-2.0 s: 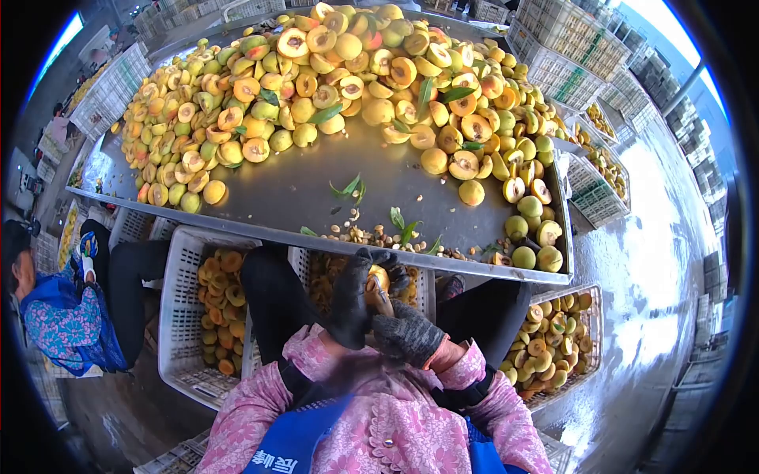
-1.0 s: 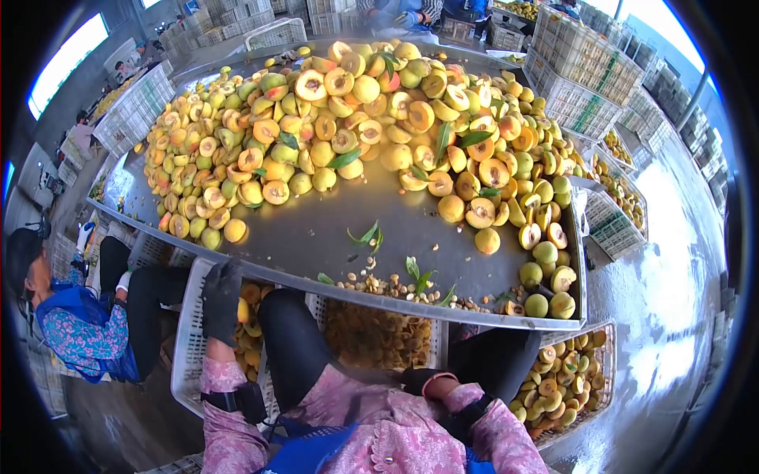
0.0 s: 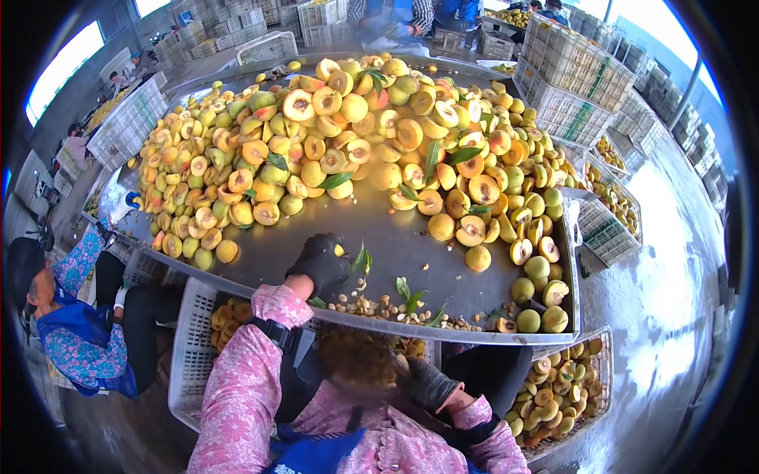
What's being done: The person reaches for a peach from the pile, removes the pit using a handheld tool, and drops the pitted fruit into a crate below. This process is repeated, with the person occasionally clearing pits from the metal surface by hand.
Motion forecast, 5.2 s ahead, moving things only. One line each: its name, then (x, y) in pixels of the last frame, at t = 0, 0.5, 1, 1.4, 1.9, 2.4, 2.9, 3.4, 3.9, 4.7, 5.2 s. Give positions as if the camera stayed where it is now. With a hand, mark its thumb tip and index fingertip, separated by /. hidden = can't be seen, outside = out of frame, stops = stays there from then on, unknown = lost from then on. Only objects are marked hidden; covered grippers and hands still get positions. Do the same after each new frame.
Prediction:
wooden-handled pitting tool: (401, 363) (423, 324) (416, 324) (419, 337) (395, 356) (393, 358) (381, 357) (378, 369) (466, 311) (554, 230) (523, 231)
yellow peach half: (338, 250) (395, 338) (409, 339) (382, 351) (378, 352) (394, 359) (381, 355) (376, 355) (294, 338) hidden hidden
bunch of peach halves: (496, 232) (496, 232) (496, 232) (496, 232) (496, 232) (496, 232) (496, 232) (496, 232) (496, 232) (506, 230) (487, 247)
left hand: (349, 258)/(344, 239) (398, 334)/(401, 308) (400, 335)/(408, 317) (399, 349)/(400, 325) (367, 329)/(390, 320) (378, 330)/(402, 328) (372, 336)/(388, 332) (367, 336)/(383, 337) (286, 323)/(284, 312) (536, 203)/(534, 182) (514, 221)/(518, 208)
right hand: (395, 380)/(395, 368) (398, 342)/(400, 335) (399, 342)/(400, 338) (399, 358)/(405, 339) (387, 376)/(386, 362) (390, 360)/(379, 347) (377, 388)/(381, 360) (371, 395)/(370, 377) (386, 405)/(381, 389) (546, 236)/(551, 230) (521, 239)/(523, 229)

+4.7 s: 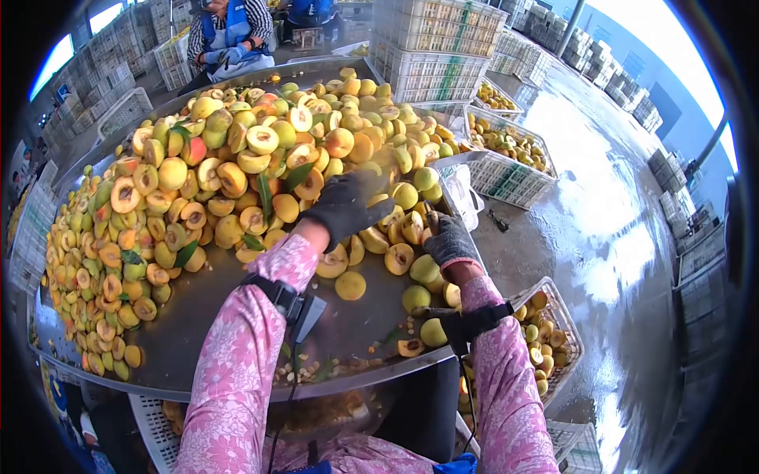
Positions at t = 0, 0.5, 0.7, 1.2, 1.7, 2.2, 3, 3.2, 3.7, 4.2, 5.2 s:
wooden-handled pitting tool: (433, 220) (398, 232) (370, 252) (323, 317) (462, 374) (433, 374) (332, 429) (329, 428) (321, 433) (316, 442) (314, 431)
bunch of peach halves: (374, 241) (361, 264) (341, 292) (282, 342) (263, 333) stops
yellow peach half: hidden hidden hidden hidden (424, 306) (388, 338) (305, 436) (303, 438) (305, 432) (302, 436) hidden
left hand: (388, 208)/(382, 180) (377, 230)/(379, 212) (351, 256)/(360, 239) (274, 312)/(277, 292) (408, 319)/(437, 295) (388, 338)/(407, 317) (329, 440)/(317, 415) (324, 441)/(312, 417) (317, 432)/(304, 415) (304, 434)/(298, 413) (205, 368)/(189, 348)
right hand: (424, 232)/(430, 220) (397, 243)/(397, 229) (375, 269)/(377, 249) (325, 342)/(325, 304) (442, 390)/(445, 368) (423, 403)/(421, 385) (338, 450)/(331, 435) (333, 449)/(323, 429) (330, 449)/(306, 422) (323, 464)/(307, 449) (324, 447)/(322, 435)

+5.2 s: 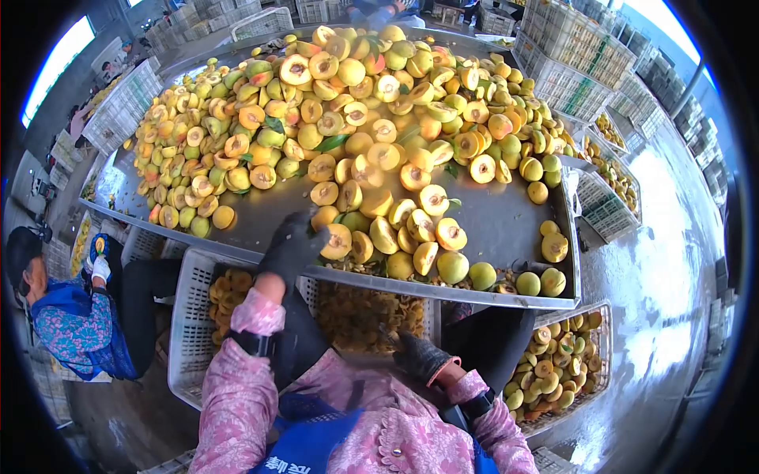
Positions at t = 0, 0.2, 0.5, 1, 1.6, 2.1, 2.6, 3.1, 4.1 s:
wooden-handled pitting tool: (393, 339) (406, 330) (418, 312) (439, 308) (432, 303) (409, 324) (385, 333) (380, 329) (367, 339)
yellow peach half: (336, 241) (343, 242) (361, 275) (414, 318) (427, 298) (360, 305) (366, 322) stops
left hand: (324, 237)/(313, 215) (345, 236)/(336, 217) (367, 273)/(364, 251) (404, 318)/(400, 301) (384, 313)/(383, 293) (341, 284)/(368, 277) (379, 321)/(374, 294) (372, 318)/(376, 309) (361, 316)/(367, 305)
right hand: (395, 359)/(397, 346) (398, 348)/(398, 343) (404, 331)/(401, 312) (416, 329)/(420, 298) (429, 304)/(425, 288) (394, 347)/(394, 330) (383, 355)/(381, 332) (382, 352)/(372, 316) (362, 358)/(362, 338)

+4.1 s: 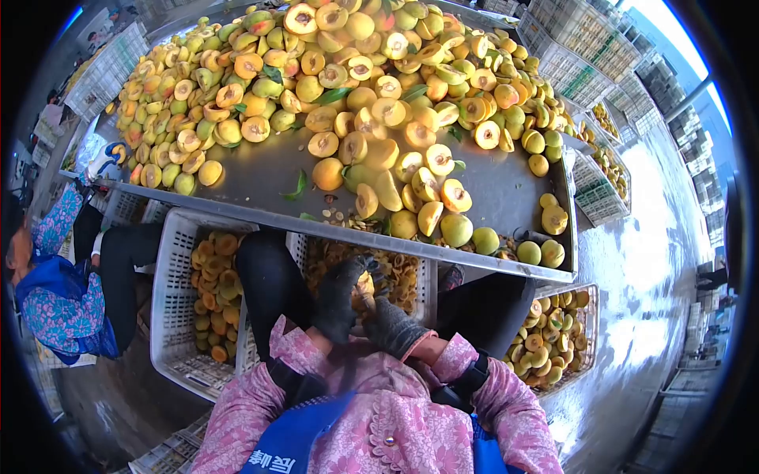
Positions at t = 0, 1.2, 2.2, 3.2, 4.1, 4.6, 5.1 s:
wooden-handled pitting tool: (368, 303) (361, 304) (361, 299) (352, 292) (367, 284) (385, 295) (398, 302)
yellow peach half: (364, 286) (360, 284) (361, 286) (355, 276) (347, 275) hidden hidden
left hand: (364, 278)/(370, 266) (360, 270)/(370, 265) (367, 275)/(374, 273) (349, 264)/(353, 255) (342, 262)/(353, 262) (215, 225)/(208, 211) (338, 177)/(337, 157)
right hand: (363, 324)/(362, 303) (349, 329)/(344, 301) (352, 323)/(352, 308) (358, 328)/(359, 324) (361, 307)/(358, 309) (393, 330)/(383, 316) (400, 319)/(396, 302)

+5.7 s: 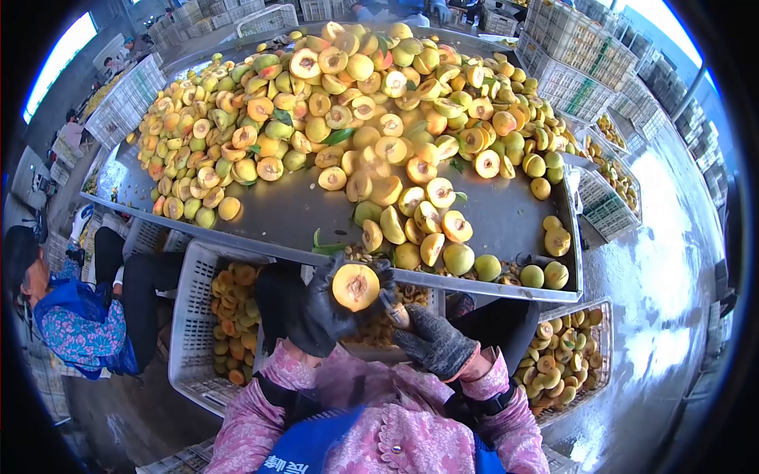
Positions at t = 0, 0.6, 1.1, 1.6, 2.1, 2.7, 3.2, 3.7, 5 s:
wooden-handled pitting tool: (397, 313) (382, 311) (383, 313) (380, 324) (381, 325) (374, 332) (374, 329) (373, 322) (411, 322)
orange-yellow peach half: (356, 287) (362, 304) (365, 306) (366, 313) (367, 313) (365, 322) (367, 309) (365, 302) hidden
left hand: (360, 274)/(381, 262) (381, 295)/(379, 298) (384, 304)/(382, 300) (381, 315)/(379, 306) (376, 315)/(377, 298) (372, 310)/(381, 306) (360, 295)/(374, 293) (364, 294)/(370, 286) (321, 208)/(320, 193)
right hand: (400, 338)/(391, 315) (386, 335)/(384, 315) (386, 334)/(375, 305) (382, 342)/(371, 323) (380, 344)/(377, 334) (378, 357)/(367, 345) (374, 360)/(362, 345) (372, 341)/(363, 340) (412, 339)/(406, 327)

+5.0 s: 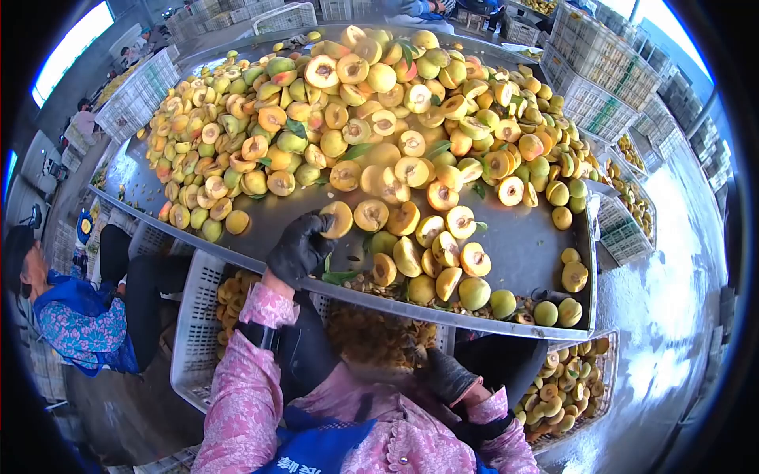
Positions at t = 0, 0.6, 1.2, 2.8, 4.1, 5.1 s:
wooden-handled pitting tool: (420, 355) (423, 324) (401, 350) (404, 357) (426, 316) (426, 357)
yellow peach half: (336, 219) (388, 334) (385, 347) (365, 333) hidden hidden
yellow peach half: (371, 214) (371, 214) (371, 214) (371, 214) (381, 321) (370, 352)
left hand: (334, 236)/(333, 221) (403, 334)/(409, 311) (404, 351)/(402, 334) (372, 330)/(376, 322) (387, 308)/(386, 283) (360, 326)/(381, 311)
right hand: (420, 373)/(415, 360) (405, 350)/(410, 322) (400, 372)/(398, 349) (399, 378)/(397, 375) (404, 338)/(409, 327) (403, 375)/(410, 360)

